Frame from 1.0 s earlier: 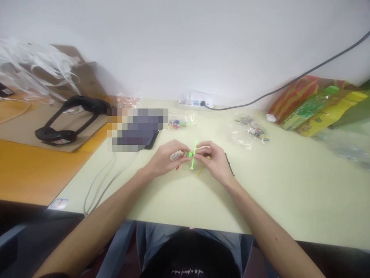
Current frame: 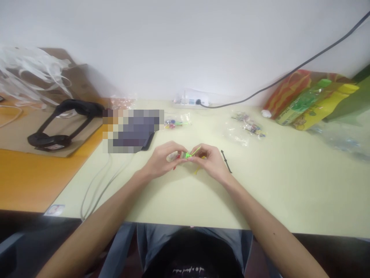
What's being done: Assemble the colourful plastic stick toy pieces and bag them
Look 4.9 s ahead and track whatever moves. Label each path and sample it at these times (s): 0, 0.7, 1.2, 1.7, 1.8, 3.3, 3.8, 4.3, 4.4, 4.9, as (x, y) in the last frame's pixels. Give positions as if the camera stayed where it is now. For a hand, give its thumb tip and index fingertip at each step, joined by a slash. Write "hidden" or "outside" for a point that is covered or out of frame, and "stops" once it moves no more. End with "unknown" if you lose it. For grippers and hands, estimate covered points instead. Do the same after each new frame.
green plastic stick: (193, 153) (193, 159) (196, 161) (199, 162) (200, 162) (186, 155) (182, 159) stops
green suction cup: (188, 155) (188, 159) (189, 163) (190, 165) (190, 165) (185, 154) (183, 157) stops
yellow suction cup: (203, 158) (203, 158) (203, 158) (203, 158) (203, 158) (203, 158) (204, 157) (192, 162) (192, 162) (182, 152)
left hand: (186, 161)/(187, 153) (187, 162)/(189, 157) (188, 167)/(190, 161) (188, 170)/(190, 163) (188, 170)/(190, 163) (186, 158)/(188, 153) (186, 160)/(190, 151) (189, 159)/(191, 159) (189, 161)/(191, 161) (180, 153)/(183, 154)
right hand: (187, 158)/(191, 157) (187, 163)/(192, 161) (188, 168)/(192, 164) (190, 172)/(194, 165) (190, 173)/(194, 165) (209, 141)/(211, 148) (202, 157)/(200, 161) (193, 157)/(191, 161) (191, 157)/(191, 160) (202, 164)/(200, 166)

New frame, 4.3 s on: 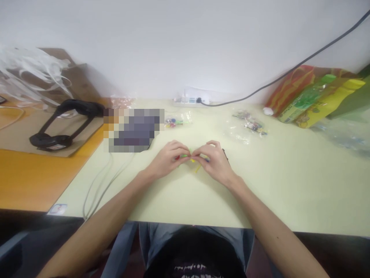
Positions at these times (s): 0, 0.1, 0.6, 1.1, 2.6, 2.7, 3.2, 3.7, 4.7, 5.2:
yellow plastic stick: (198, 168) (198, 168) (198, 168) (197, 166) (194, 151) (194, 152) (191, 160) (188, 165) (191, 168) (191, 149)
yellow suction cup: (193, 161) (193, 161) (183, 151) (185, 150) (185, 148) (184, 148) (185, 148) (188, 160) (190, 165) (192, 147)
left hand: (190, 158)/(192, 158) (190, 159)/(192, 160) (181, 152)/(183, 153) (182, 153)/(182, 155) (184, 151)/(186, 147) (183, 150)/(186, 147) (185, 152)/(186, 148) (187, 161)/(192, 157) (190, 168)/(192, 165) (191, 151)/(196, 148)
right hand: (194, 156)/(192, 160) (192, 156)/(192, 159) (203, 163)/(201, 165) (202, 161)/(201, 165) (200, 151)/(197, 153) (199, 153)/(197, 156) (192, 162)/(197, 162) (192, 163)/(193, 164) (193, 165)/(198, 162) (214, 141)/(215, 140)

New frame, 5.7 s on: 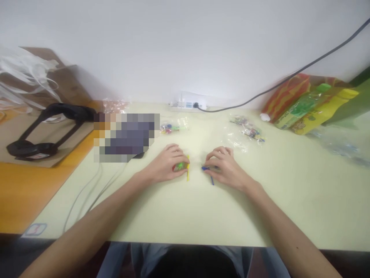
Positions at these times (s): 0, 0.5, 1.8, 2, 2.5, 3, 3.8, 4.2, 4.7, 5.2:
blue plastic stick: (212, 178) (212, 178) (204, 164) (210, 166) (213, 163) (212, 166) (215, 166) (215, 168) (214, 165) (217, 164)
blue suction cup: (205, 168) (199, 170) (191, 164) (191, 163) (200, 165) stops
left hand: (187, 171)/(190, 167) (196, 171)/(198, 166) (191, 169)/(192, 161) (192, 169)/(193, 160) (200, 170)/(202, 163) (200, 171)/(200, 163) (198, 168)/(202, 162) stops
right hand: (205, 172)/(204, 169) (199, 171)/(198, 170) (208, 170)/(204, 172) (209, 163)/(203, 163) (214, 159)/(212, 159) (213, 162)/(212, 161) (216, 164)/(220, 165) (215, 169)/(216, 165) (215, 165)/(211, 157) (215, 167)/(214, 164)

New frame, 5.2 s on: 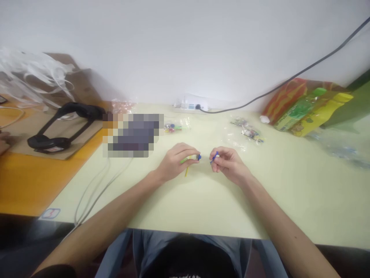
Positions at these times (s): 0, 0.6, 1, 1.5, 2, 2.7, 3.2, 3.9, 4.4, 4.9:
blue plastic stick: (214, 158) (213, 159) (209, 163) (207, 165) (206, 163) (198, 162) (195, 167) stops
blue suction cup: (198, 157) (202, 161) (205, 164) (205, 163) (204, 163) (197, 161) stops
black plastic stick: hidden hidden hidden hidden hidden (226, 169) (226, 169) (226, 169) (224, 168) (218, 161)
black suction cup: hidden hidden hidden hidden hidden (222, 164) (221, 163) (208, 168) (202, 164) hidden
left hand: (198, 163)/(200, 156) (202, 169)/(205, 160) (205, 171)/(207, 162) (205, 170)/(206, 163) (205, 168)/(206, 161) (198, 164)/(200, 161) (198, 164)/(198, 158) (203, 170)/(205, 170) (198, 167)/(200, 169) (199, 165)/(207, 163)
right hand: (213, 161)/(212, 158) (214, 157)/(214, 157) (211, 163)/(210, 163) (209, 165)/(208, 164) (207, 163)/(208, 163) (223, 161)/(226, 159) (221, 166)/(221, 167) (210, 168)/(209, 160) (222, 166)/(230, 169) (222, 164)/(224, 167)

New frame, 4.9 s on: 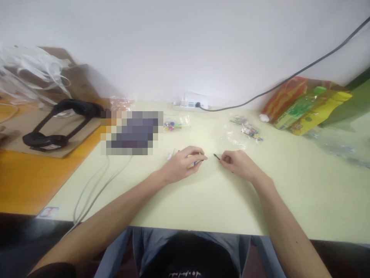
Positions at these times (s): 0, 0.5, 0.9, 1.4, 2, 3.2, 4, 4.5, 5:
black plastic stick: (219, 158) (223, 162) (217, 158) (215, 152) (211, 155) (208, 160) (208, 163) stops
black suction cup: hidden hidden hidden (200, 154) (203, 157) (205, 159) (206, 162) stops
left hand: (199, 163)/(208, 161) (200, 164)/(207, 160) (200, 163)/(208, 160) (200, 158)/(204, 154) (202, 162)/(205, 156) (203, 164)/(205, 157) (205, 167)/(207, 161) stops
right hand: (223, 162)/(224, 165) (221, 157)/(224, 162) (219, 162)/(222, 165) (213, 149)/(215, 154) (210, 160)/(212, 158) (207, 161)/(209, 161) (208, 164)/(209, 164) stops

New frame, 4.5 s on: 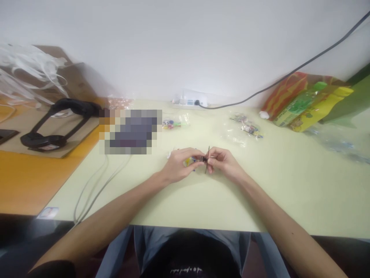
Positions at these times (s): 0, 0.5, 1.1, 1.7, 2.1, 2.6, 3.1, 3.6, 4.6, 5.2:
green plastic stick: hidden hidden hidden hidden (180, 160) (188, 162) stops
green suction cup: hidden hidden hidden hidden (180, 158) (189, 159) stops
red plastic stick toy: hidden hidden hidden hidden (173, 161) (182, 166) stops
clear plastic bag: (235, 134) (235, 134) (235, 134) (235, 134) (235, 134) (234, 132) (196, 149) (199, 137) (196, 143) (198, 145)
left hand: (204, 164)/(205, 158) (204, 166)/(206, 160) (205, 166)/(209, 160) (198, 153)/(199, 143) (179, 136)/(182, 137) (192, 141)/(195, 143) (197, 154)/(189, 126) (192, 146)/(189, 147) (186, 137)/(184, 141) (190, 142)/(188, 143)
right hand: (206, 160)/(208, 161) (206, 161)/(208, 162) (208, 161)/(208, 160) (206, 156)/(207, 155) (210, 150)/(210, 153) (234, 142)/(232, 138) (213, 156)/(204, 150) (205, 152)/(208, 143) (203, 154)/(205, 154) (208, 149)/(205, 154)

